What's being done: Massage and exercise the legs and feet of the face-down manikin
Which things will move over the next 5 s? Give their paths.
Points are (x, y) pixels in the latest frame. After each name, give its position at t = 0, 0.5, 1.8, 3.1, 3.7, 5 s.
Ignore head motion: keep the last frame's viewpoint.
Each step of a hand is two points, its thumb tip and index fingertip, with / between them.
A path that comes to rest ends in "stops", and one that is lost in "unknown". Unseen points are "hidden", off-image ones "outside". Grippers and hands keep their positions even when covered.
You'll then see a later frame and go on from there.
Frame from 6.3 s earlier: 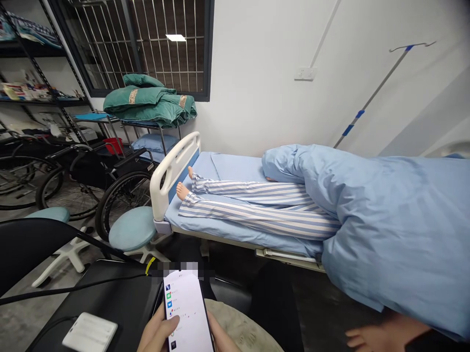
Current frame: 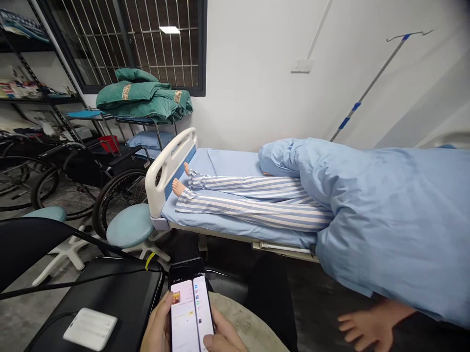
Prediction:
black smartphone: (191, 311) (191, 310) (194, 312) (194, 316) (196, 321) (194, 324)
right hand: (206, 340)/(194, 298) (205, 337)/(194, 297) (207, 343)/(195, 296) outside/(194, 298) outside/(194, 300) outside/(194, 303)

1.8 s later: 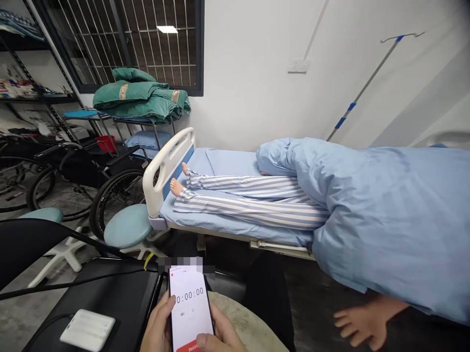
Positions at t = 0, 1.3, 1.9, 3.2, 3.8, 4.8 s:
black smartphone: (191, 311) (191, 315) (193, 320) (191, 323) (193, 321) (194, 328)
left hand: (171, 296)/(176, 288) (181, 292)/(185, 282) (179, 292)/(183, 281) (178, 294)/(181, 282) (182, 294)/(186, 282) (181, 296)/(186, 287)
right hand: (204, 341)/(192, 295) outside/(191, 297) outside/(191, 299) outside/(191, 302) (200, 345)/(191, 297) (201, 339)/(192, 300)

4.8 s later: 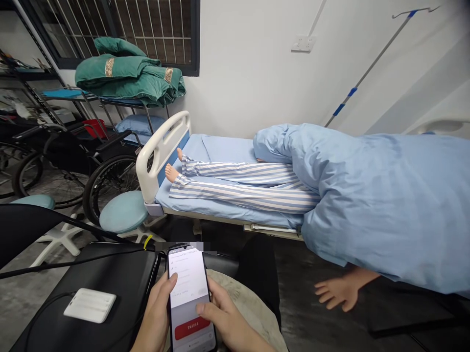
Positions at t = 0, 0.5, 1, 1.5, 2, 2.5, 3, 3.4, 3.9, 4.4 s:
right hand: (197, 308)/(188, 275) (197, 306)/(188, 276) (202, 291)/(190, 275) (199, 297)/(188, 276) (200, 279)/(187, 278) (202, 278)/(187, 282) (199, 293)/(187, 280) (201, 292)/(189, 280) (202, 293)/(190, 281) (203, 297)/(192, 278)

